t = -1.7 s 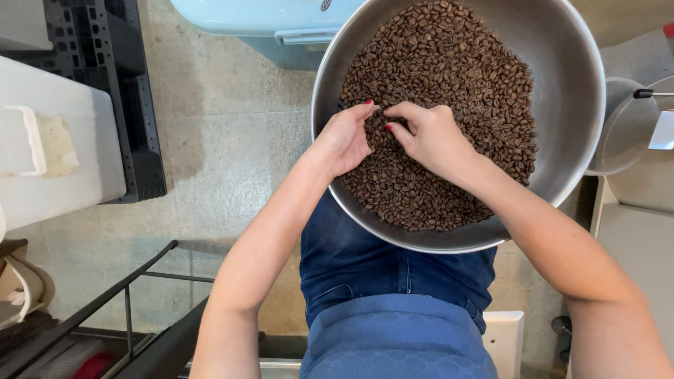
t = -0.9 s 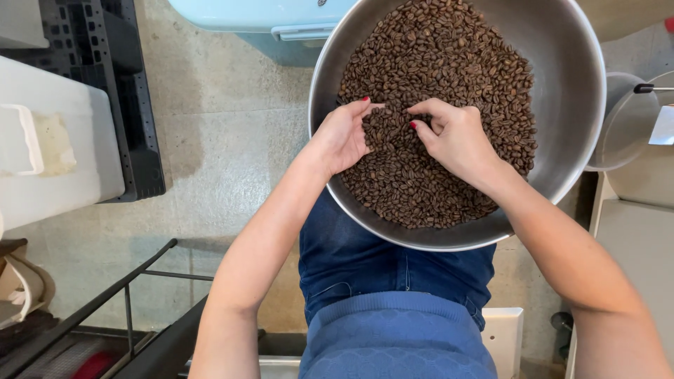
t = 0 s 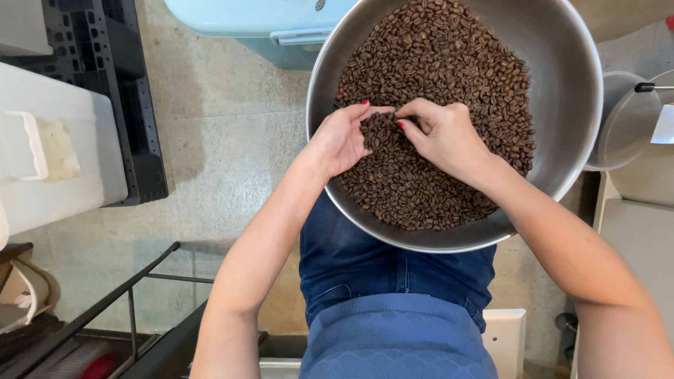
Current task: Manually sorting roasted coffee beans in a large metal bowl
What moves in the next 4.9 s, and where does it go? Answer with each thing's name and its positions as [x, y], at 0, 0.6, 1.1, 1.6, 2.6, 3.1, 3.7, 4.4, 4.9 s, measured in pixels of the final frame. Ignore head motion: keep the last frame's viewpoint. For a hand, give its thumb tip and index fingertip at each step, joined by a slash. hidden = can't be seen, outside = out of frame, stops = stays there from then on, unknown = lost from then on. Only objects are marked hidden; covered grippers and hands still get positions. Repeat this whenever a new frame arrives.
left hand: [369, 102]/[396, 107] [369, 102]/[394, 107] [368, 99]/[396, 102] [363, 96]/[368, 96] [391, 96]/[375, 108] [389, 96]/[375, 107] stops
right hand: [405, 125]/[397, 117] [402, 112]/[394, 110] [417, 107]/[413, 104] [446, 135]/[441, 122] [413, 156]/[403, 155] [439, 125]/[427, 137] [401, 128]/[393, 125] [409, 113]/[397, 106] [412, 105]/[402, 110]

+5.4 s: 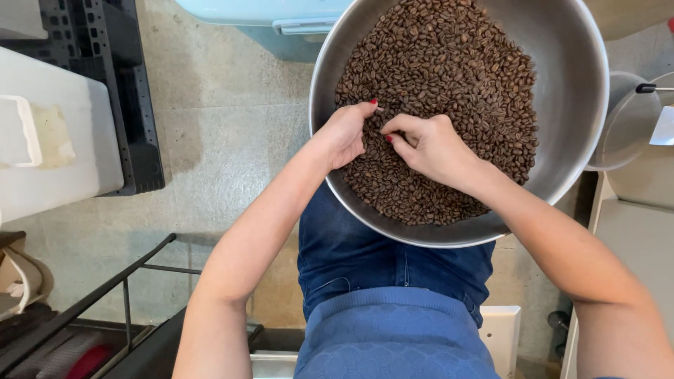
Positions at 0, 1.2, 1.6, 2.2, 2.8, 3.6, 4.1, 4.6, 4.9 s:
left hand: [388, 90]/[376, 103] [383, 90]/[375, 102] [382, 93]/[379, 105] [370, 100]/[388, 104] [372, 97]/[387, 94] [383, 107]/[383, 116] [381, 108]/[379, 117] [382, 107]/[373, 118] [383, 108]/[370, 119]
right hand: [399, 136]/[383, 134] [386, 138]/[378, 131] [385, 139]/[381, 132] outside outside [459, 150]/[438, 135] [404, 163]/[394, 157] [399, 164]/[389, 160] [398, 161]/[392, 160]

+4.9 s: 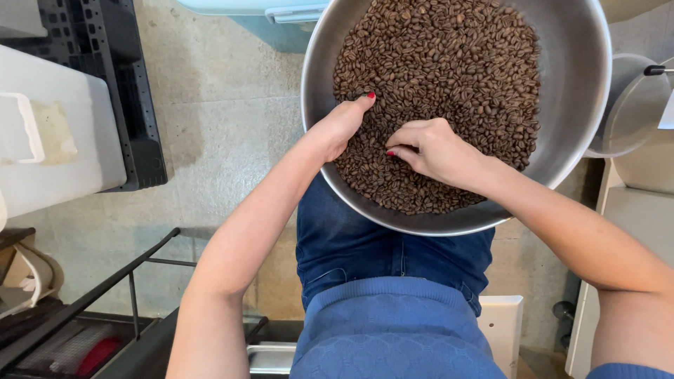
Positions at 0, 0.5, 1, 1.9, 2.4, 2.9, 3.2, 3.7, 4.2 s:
left hand: [377, 94]/[366, 106] [386, 91]/[365, 103] [384, 89]/[365, 102] [376, 82]/[362, 96] [372, 76]/[361, 92] [370, 71]/[361, 87] [373, 71]/[364, 85] [367, 67]/[362, 81] [363, 69]/[366, 83]
right hand: [393, 148]/[386, 148] [418, 121]/[406, 131] [420, 127]/[387, 127] [376, 172]/[367, 169] [381, 154]/[369, 165] [357, 159]/[353, 158] [358, 162]/[356, 163] [413, 78]/[397, 81] [400, 74]/[395, 72]

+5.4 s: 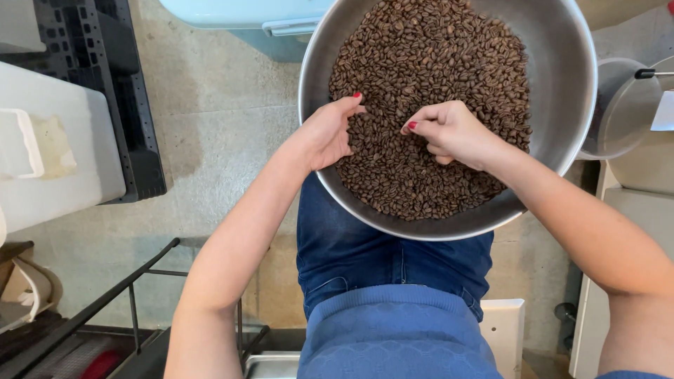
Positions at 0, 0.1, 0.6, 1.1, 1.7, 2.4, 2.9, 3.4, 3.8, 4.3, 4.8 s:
left hand: [366, 90]/[367, 104] [364, 92]/[368, 106] [365, 83]/[379, 102] [361, 84]/[379, 103] [364, 81]/[378, 98] [362, 85]/[376, 101] [363, 86]/[371, 99] [360, 88]/[382, 99] stops
right hand: [413, 127]/[404, 133] [415, 126]/[405, 134] [411, 124]/[397, 118] [396, 128]/[389, 129] [405, 129]/[389, 137] [386, 130]/[385, 132] [378, 117]/[366, 112] [391, 100]/[386, 97] [390, 118]/[379, 111] [384, 115]/[372, 110] [398, 103]/[389, 105]

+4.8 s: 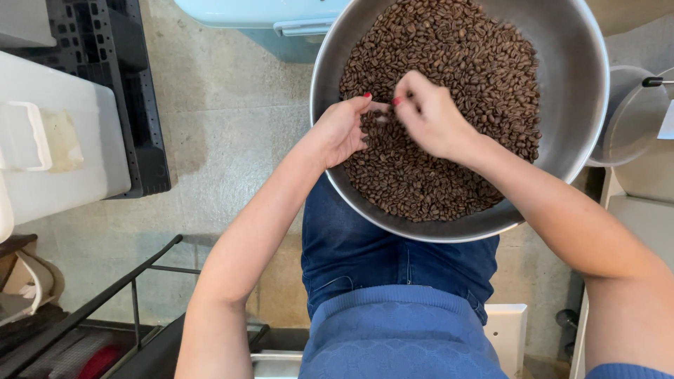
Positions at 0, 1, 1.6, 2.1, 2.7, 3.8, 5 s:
left hand: [371, 93]/[392, 103] [375, 109]/[375, 110] [380, 107]/[377, 121] [382, 110]/[378, 126] [383, 115]/[375, 130] [380, 113]/[373, 129] [375, 98]/[379, 109]
right hand: [409, 104]/[400, 106] [410, 156]/[406, 160] [403, 145]/[391, 141] [404, 133]/[401, 137] [404, 164]/[392, 161] [385, 156]/[377, 157] [409, 150]/[399, 159]

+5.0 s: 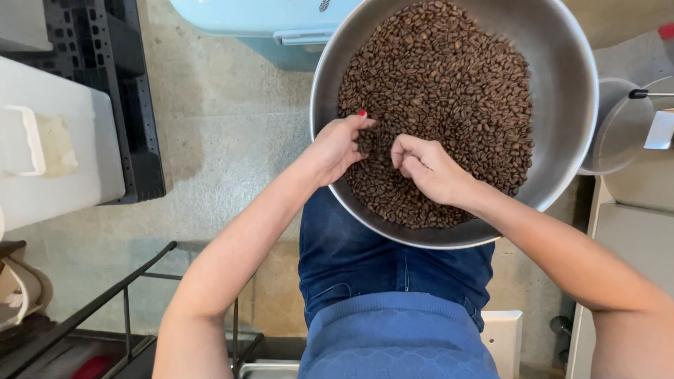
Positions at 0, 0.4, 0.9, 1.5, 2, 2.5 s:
left hand: [372, 106]/[375, 117] [379, 73]/[369, 84] [394, 70]/[380, 85] [380, 77]/[368, 89] [390, 66]/[376, 82] [388, 65]/[376, 80]
right hand: [405, 157]/[395, 165] [457, 138]/[439, 146] [428, 131]/[416, 125] [445, 106]/[428, 118] [413, 104]/[403, 97] [412, 106]/[402, 98]

